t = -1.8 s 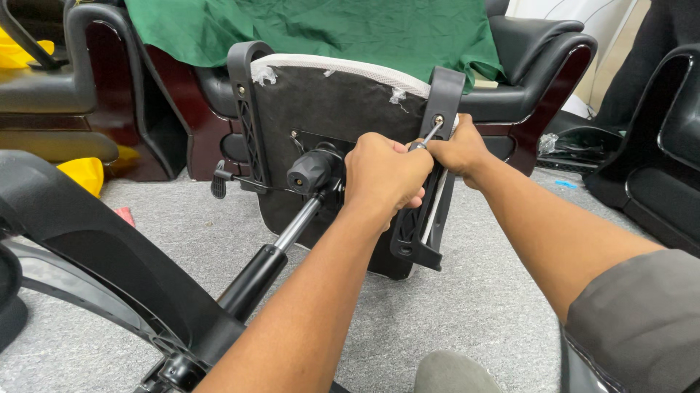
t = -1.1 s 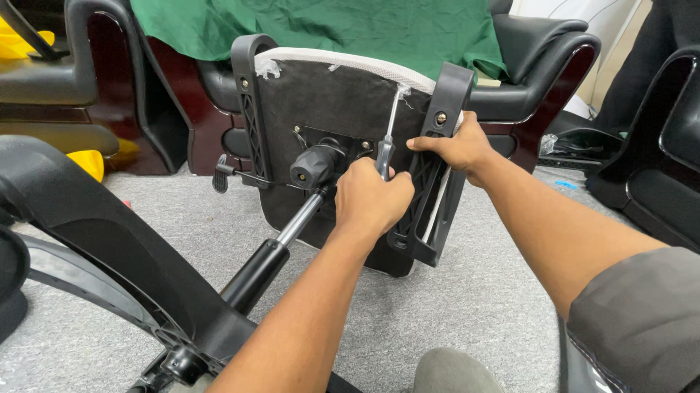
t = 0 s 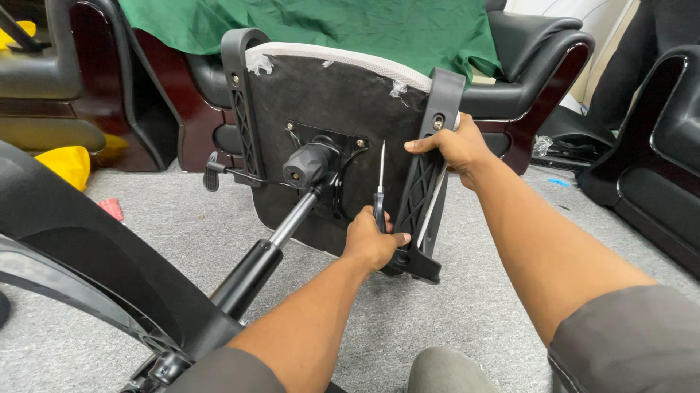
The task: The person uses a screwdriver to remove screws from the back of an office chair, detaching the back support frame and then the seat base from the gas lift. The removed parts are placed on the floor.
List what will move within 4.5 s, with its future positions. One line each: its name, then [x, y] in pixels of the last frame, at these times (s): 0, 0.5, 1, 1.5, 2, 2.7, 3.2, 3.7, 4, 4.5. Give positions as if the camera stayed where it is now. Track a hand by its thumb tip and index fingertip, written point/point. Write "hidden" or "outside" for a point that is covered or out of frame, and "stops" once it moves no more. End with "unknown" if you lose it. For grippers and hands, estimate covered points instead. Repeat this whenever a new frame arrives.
black-handled screwdriver: [380, 196] [376, 191] [373, 198] [364, 189] [367, 209] [395, 251] [398, 253] [402, 252] [401, 249] [382, 223]
black plastic loop armrest: [423, 186] [426, 188] [425, 205] [426, 220] [426, 249] [430, 304] [430, 312] [428, 315] [430, 308] [411, 269]
small metal screw: [439, 120] [449, 122] [457, 156] [467, 194] [478, 238] [486, 316] [482, 336] [477, 357] [467, 343] hidden
left hand: [409, 240]/[387, 222] [401, 233]/[382, 214] [377, 240]/[372, 223] [362, 236]/[361, 220] [349, 263]/[353, 238] [357, 293]/[370, 270] [358, 290]/[371, 267] [358, 288]/[372, 268] [359, 287]/[370, 267] [352, 270]/[359, 243]
right hand: [411, 147]/[433, 121] [418, 149]/[470, 121] [444, 139]/[446, 136] [464, 154]/[468, 156] [489, 226]/[490, 230] [492, 309]/[489, 318] [491, 333]/[482, 341] [510, 347]/[498, 356] [495, 341]/[486, 346] [481, 338]/[482, 332]

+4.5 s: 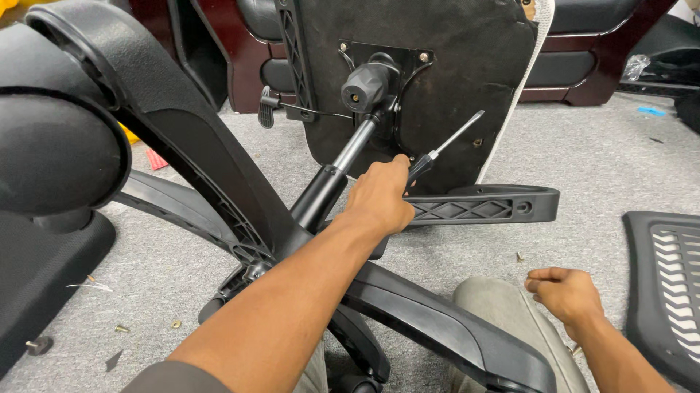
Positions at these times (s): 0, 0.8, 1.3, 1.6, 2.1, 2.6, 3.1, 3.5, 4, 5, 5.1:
black-handled screwdriver: [429, 158] [415, 155] [423, 161] [428, 180] [458, 199] [544, 217] [355, 135] [292, 3] outside outside outside
black plastic loop armrest: [459, 207] [447, 204] [457, 211] [459, 240] [482, 257] [565, 266] [508, 162] [322, 86] [342, 57] outside outside
left hand: [395, 208]/[403, 181] [386, 206]/[390, 180] [396, 209]/[400, 188] [400, 219]/[406, 205] [408, 230]/[428, 211] [533, 281]/[489, 213] [438, 171]/[352, 206] [390, 22]/[239, 47] outside outside outside
right hand: [529, 285]/[531, 280] [522, 302]/[532, 301] [570, 237]/[540, 264] [534, 237]/[529, 250] [584, 277]/[575, 284] [677, 302]/[662, 308] [634, 244]/[616, 253] [520, 163]/[491, 171] [540, 107]/[484, 115] [363, 26]/[341, 96] [363, 28]/[341, 94]

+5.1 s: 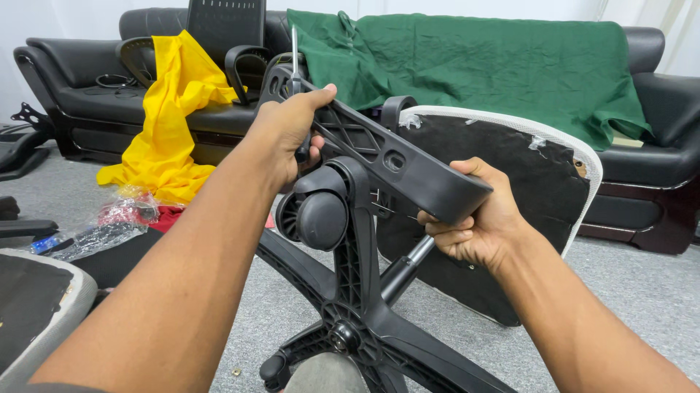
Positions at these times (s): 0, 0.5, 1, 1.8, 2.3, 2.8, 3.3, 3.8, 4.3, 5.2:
black-handled screwdriver: [296, 83] [319, 124] [287, 159] [264, 173] [266, 199] [293, 198] [321, 197] [352, 213] [389, 234] hidden
black plastic loop armrest: [370, 144] [358, 140] [323, 146] [289, 179] [291, 218] [295, 232] [282, 259] stops
office chair with wheeled base: [432, 235] [432, 235] [432, 235] [432, 235] [432, 235] [432, 235] [432, 235] [432, 235] [422, 232] [465, 227]
left hand: [330, 91]/[320, 111] [351, 116]/[341, 159] [324, 167]/[323, 180] [296, 185]/[285, 188] [299, 213]/[290, 217] [296, 217]/[292, 218] [328, 219]/[323, 220] [337, 246]/[350, 238] [344, 327]/[342, 254] [473, 339]/[396, 313]
right hand: [457, 158]/[438, 196] [421, 146]/[417, 173] [366, 163]/[357, 179] [336, 194]/[328, 209] [322, 220]/[319, 237] [322, 216]/[320, 230] [334, 210]/[328, 222] [358, 208]/[350, 219] [392, 238]/[391, 249] [450, 224]/[445, 228]

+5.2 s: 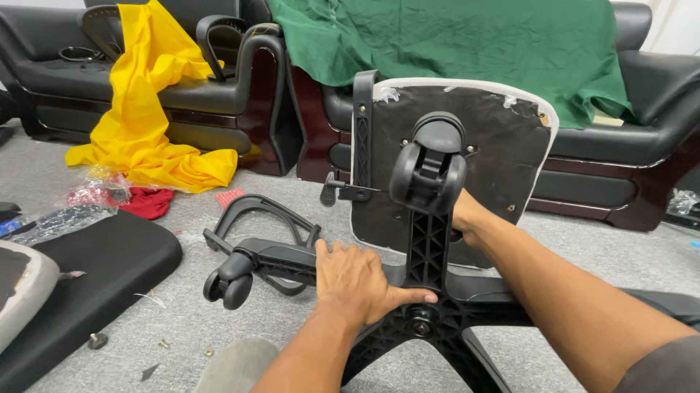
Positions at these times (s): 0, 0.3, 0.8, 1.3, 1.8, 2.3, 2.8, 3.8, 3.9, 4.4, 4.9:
black-handled screwdriver: hidden hidden hidden [447, 151] [389, 169] [398, 141] [396, 195] [424, 193] [422, 191] [409, 189] [416, 187]
office chair with wheeled base: [435, 202] [433, 193] [449, 189] [437, 197] [419, 195] [432, 190] [433, 198] [450, 197] [452, 197] stops
left hand: [438, 306]/[366, 286] [474, 268]/[400, 279] [543, 274]/[462, 290] [488, 338]/[454, 290] [427, 336]/[401, 330] [452, 330]/[419, 320] [485, 325]/[445, 331] [350, 237]/[335, 239] [346, 232]/[334, 235] [360, 232]/[348, 231] [353, 226]/[346, 235]
right hand: [422, 200]/[417, 205] [435, 197]/[433, 202] [479, 193]/[474, 199] [454, 150]/[450, 161] [401, 163]/[399, 178] [424, 133]/[418, 145] [407, 204]/[413, 195] [432, 208]/[428, 203] [431, 202]/[426, 199] [422, 199]/[411, 199] [429, 197]/[419, 197]

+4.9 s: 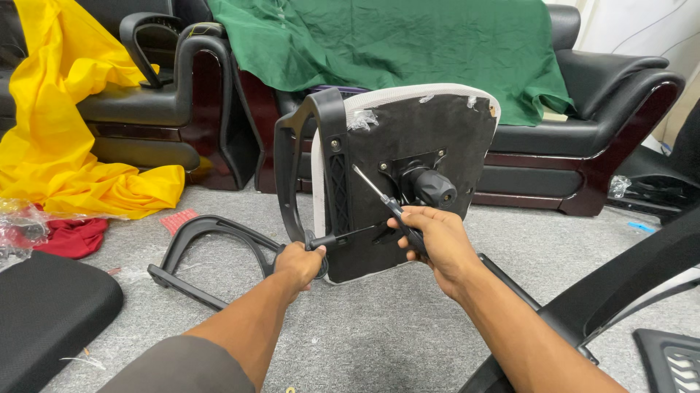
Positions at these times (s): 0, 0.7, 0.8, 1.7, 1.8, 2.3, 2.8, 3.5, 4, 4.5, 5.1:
black-handled screwdriver: [392, 204] [369, 198] [365, 200] [357, 226] [361, 227] [356, 206] [351, 200] [346, 189] [342, 196] stops
office chair with wheeled base: [433, 216] [423, 222] [420, 221] [401, 221] stops
left hand: [323, 246]/[316, 255] [305, 257]/[285, 278] [302, 260]/[275, 284] [317, 180]/[271, 165] [314, 175]/[273, 165] [322, 164]/[279, 163] [322, 166]/[279, 162] [320, 167]/[275, 163] [320, 165]/[273, 161] [318, 166]/[274, 161] [324, 168]/[275, 161]
right hand: [406, 215]/[395, 214] [386, 214]/[374, 209] [383, 218]/[371, 211] [381, 245]/[368, 241] [383, 246]/[367, 244] [375, 223]/[363, 238] [374, 214]/[361, 239] [361, 207]/[357, 218] [365, 212]/[350, 207] [359, 217]/[357, 219] [364, 217]/[364, 226]

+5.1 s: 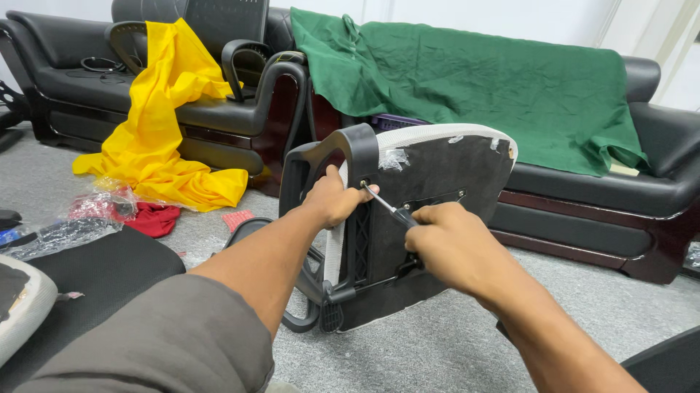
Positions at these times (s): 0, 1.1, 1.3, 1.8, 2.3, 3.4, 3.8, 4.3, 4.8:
right hand: [416, 239]/[413, 247] [417, 237]/[407, 242] [438, 221]/[422, 228] [408, 246]/[404, 244] [425, 223]/[414, 220] [420, 239]/[408, 239] [415, 241]/[411, 247] [426, 243]/[414, 226] [410, 251]/[409, 256]

